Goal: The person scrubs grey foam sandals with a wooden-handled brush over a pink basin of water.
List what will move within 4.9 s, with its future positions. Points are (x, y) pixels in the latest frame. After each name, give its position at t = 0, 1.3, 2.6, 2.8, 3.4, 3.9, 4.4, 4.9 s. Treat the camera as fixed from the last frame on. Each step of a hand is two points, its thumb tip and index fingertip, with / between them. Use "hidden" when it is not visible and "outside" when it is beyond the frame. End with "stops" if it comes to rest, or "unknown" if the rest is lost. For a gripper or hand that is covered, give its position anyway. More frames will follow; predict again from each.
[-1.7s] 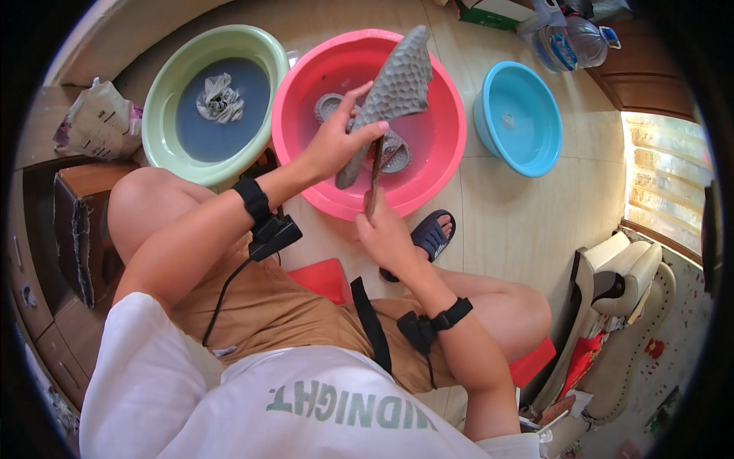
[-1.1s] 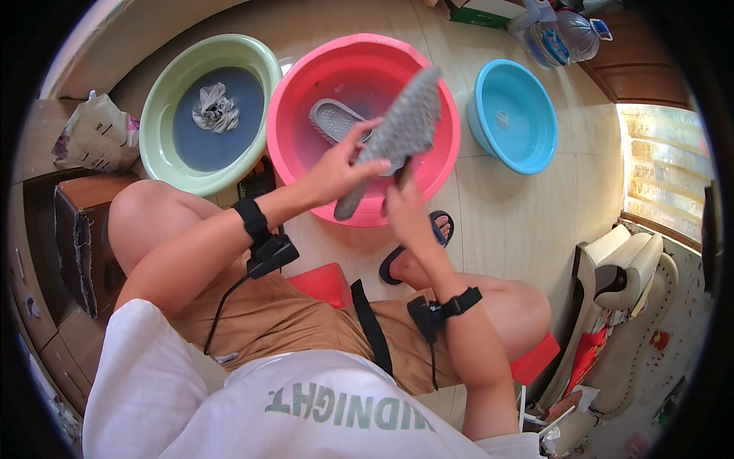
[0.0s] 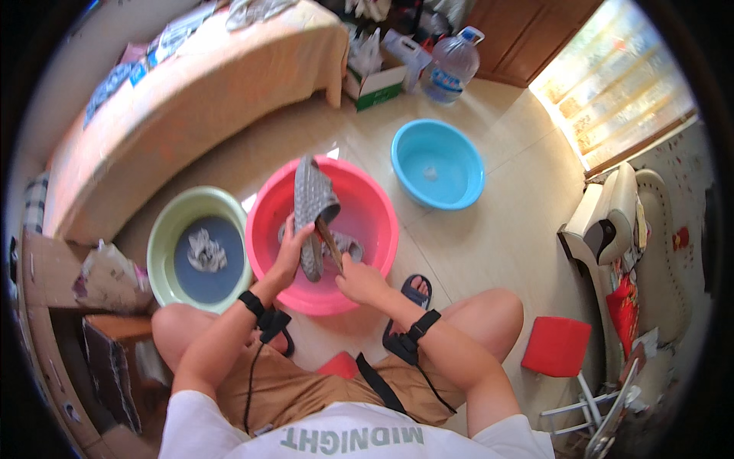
grey foam sandal: (312, 212) (320, 197) (337, 191) (346, 190) (345, 188) (336, 180) (307, 231) (310, 229)
wooden-handled brush with red bristles: (330, 244) (355, 203) (360, 195) (367, 192) (364, 186) (349, 174) (329, 247) (331, 244)
left hand: (316, 225)/(312, 212) (326, 186)/(335, 202) (333, 166)/(338, 184) (349, 172)/(354, 188) (349, 169)/(357, 188) (332, 172)/(348, 188) (307, 242)/(310, 237) (306, 242)/(309, 241)
right hand: (345, 279)/(353, 264) (374, 215)/(382, 209) (373, 201)/(381, 198) (380, 200)/(388, 198) (384, 190)/(392, 189) (354, 189)/(364, 186) (341, 262)/(349, 263) (342, 257)/(338, 251)

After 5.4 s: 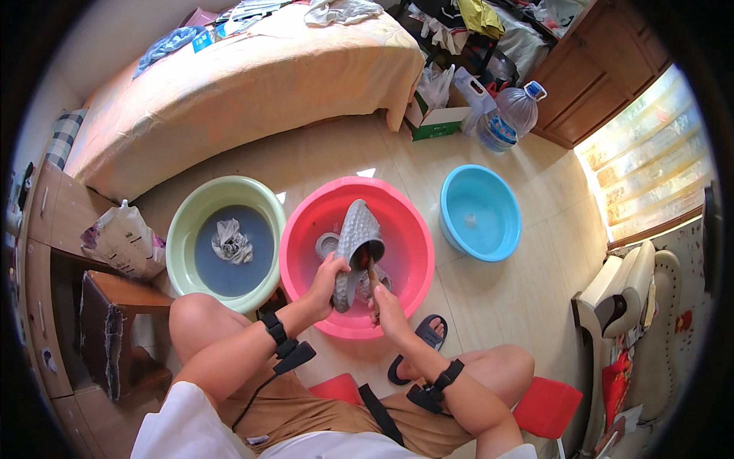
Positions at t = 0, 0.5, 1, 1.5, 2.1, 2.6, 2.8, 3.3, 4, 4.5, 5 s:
grey foam sandal: (357, 250) (350, 246) (353, 244) (357, 246) (355, 254) (352, 255) (358, 259) (363, 259) (368, 262) stops
wooden-handled brush with red bristles: (372, 275) (361, 278) (366, 269) (363, 284) (360, 285) (355, 287) (374, 270) (370, 285) (383, 281) stops
right hand: (379, 286)/(365, 289) (363, 305)/(360, 301) (365, 285)/(358, 297) (360, 293)/(354, 305) (363, 290)/(352, 304) (349, 298)/(350, 307) (372, 272)/(369, 285) (357, 295)/(357, 299) (369, 290)/(367, 298) (364, 297)/(364, 302) (365, 296)/(364, 302)

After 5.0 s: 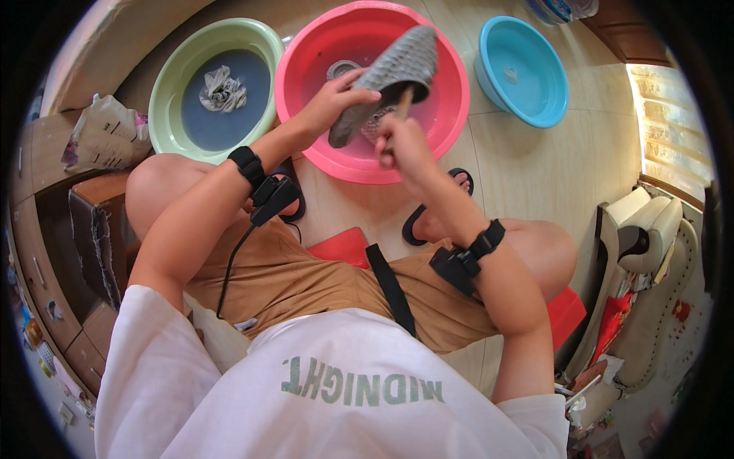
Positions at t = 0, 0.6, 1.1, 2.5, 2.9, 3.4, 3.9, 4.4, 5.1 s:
grey foam sandal: (387, 84) (376, 82) (370, 84) (363, 91) (393, 95) (393, 98) (396, 102) (398, 102) (396, 90)
wooden-handled brush with red bristles: (403, 108) (382, 118) (364, 139) (361, 144) (396, 128) (382, 139) (397, 129) (406, 122) (405, 116)
left hand: (375, 93)/(379, 76) (368, 87)/(371, 82) (364, 85)/(366, 84) (364, 89)/(360, 94) (379, 84)/(383, 97) (383, 91)/(388, 100) (385, 98)/(392, 103) (387, 99)/(393, 103) (389, 93)/(393, 85)
right hand: (381, 126)/(379, 134) (363, 145)/(364, 149) (346, 174)/(352, 173) (345, 183)/(350, 189) (365, 151)/(368, 155) (352, 165)/(355, 163) (371, 144)/(368, 145) (374, 136)/(369, 145) (382, 128)/(379, 136)

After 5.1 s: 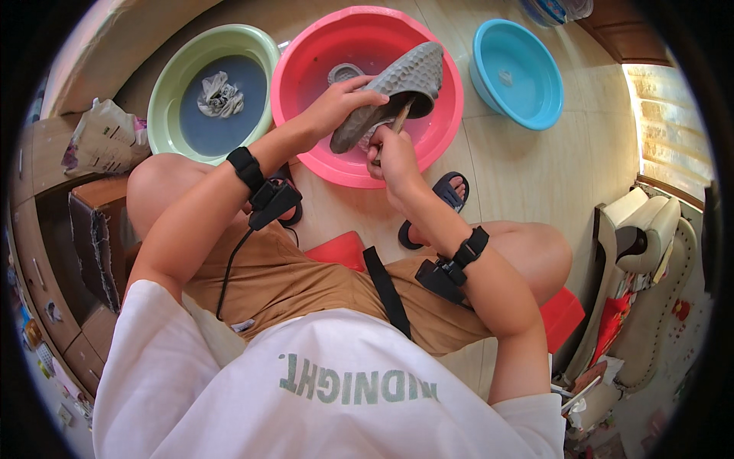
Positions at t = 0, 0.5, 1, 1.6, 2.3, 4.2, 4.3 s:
grey foam sandal: (390, 94) (377, 91) (373, 93) (376, 92) (374, 95) (368, 84) (367, 85)
wooden-handled brush with red bristles: (399, 120) (367, 139) (360, 145) (360, 147) (362, 145) (363, 128) (363, 129)
left hand: (382, 97)/(387, 90) (371, 92)/(375, 91) (365, 96)/(370, 94) (368, 94)/(373, 95) (368, 98)/(370, 88) (358, 87)/(361, 79) (357, 87)/(361, 80)
right hand: (376, 133)/(373, 141) (342, 167)/(343, 175) (337, 173)/(339, 174) (329, 179)/(334, 179) (338, 169)/(341, 170) (341, 158)/(343, 162) (341, 157)/(343, 161)

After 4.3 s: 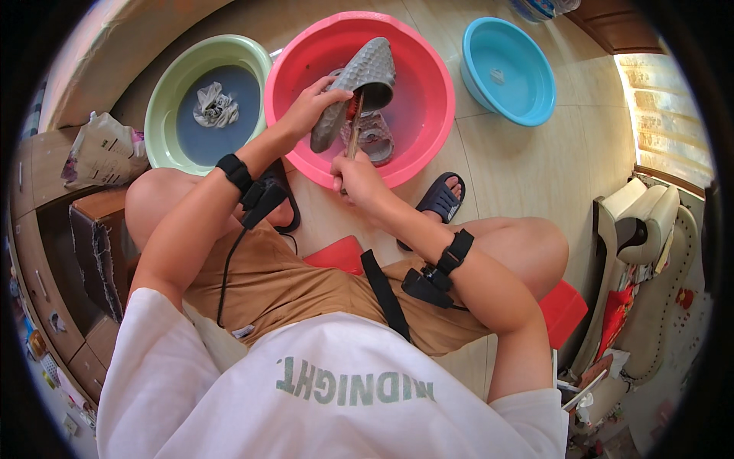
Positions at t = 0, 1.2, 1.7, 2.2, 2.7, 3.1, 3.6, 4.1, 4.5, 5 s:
grey foam sandal: (357, 90) (362, 92) (362, 91) (361, 90) (351, 83) (313, 87) (320, 91) (335, 94) stops
wooden-handled brush with red bristles: (354, 133) (356, 132) (356, 130) (364, 123) (359, 122) (368, 117) (370, 115) (374, 113) (380, 113) (387, 114)
left hand: (347, 92)/(351, 85) (351, 93)/(356, 85) (350, 92)/(357, 84) (352, 91)/(357, 83) (343, 84)/(338, 77) (311, 79)/(313, 94) (321, 93)/(308, 88) (340, 116)/(324, 95) (335, 117)/(324, 95) (330, 113)/(313, 94)
right hand: (334, 162)/(337, 165) (331, 154)/(333, 154) (333, 154)/(331, 161) (342, 145)/(342, 153) (339, 153)/(336, 160) (350, 143)/(349, 149) (353, 141)/(353, 145) (361, 131)/(356, 142) (364, 133)/(360, 138) (368, 133)/(366, 137)

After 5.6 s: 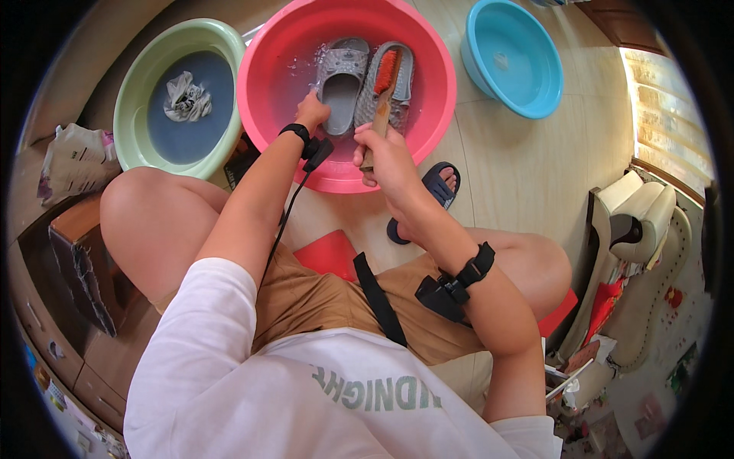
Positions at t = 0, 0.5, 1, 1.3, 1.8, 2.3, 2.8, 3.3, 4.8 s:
grey foam sandal: (341, 84) (332, 83) (327, 90) (334, 86) (331, 87) (329, 88) (321, 86) (325, 73) (341, 56)
wooden-handled brush with red bristles: (382, 110) (385, 105) (384, 103) (388, 101) (401, 90) (432, 73) (437, 66) (400, 38) (355, 106)
left hand: (324, 108)/(314, 91) (317, 104)/(307, 94) (317, 109)/(306, 103) (317, 105)/(309, 93) (314, 111)/(310, 88) (310, 111)/(307, 87) (306, 106)/(306, 85) (310, 60)/(308, 69) (341, 76)/(332, 51)
right hand: (362, 132)/(360, 136) (366, 130)/(363, 131) (364, 128)/(362, 130) (365, 127)/(362, 129) (376, 111)/(375, 112) (402, 88)/(397, 93) (406, 81)/(404, 88) (395, 86)/(405, 86) (351, 139)/(349, 140)

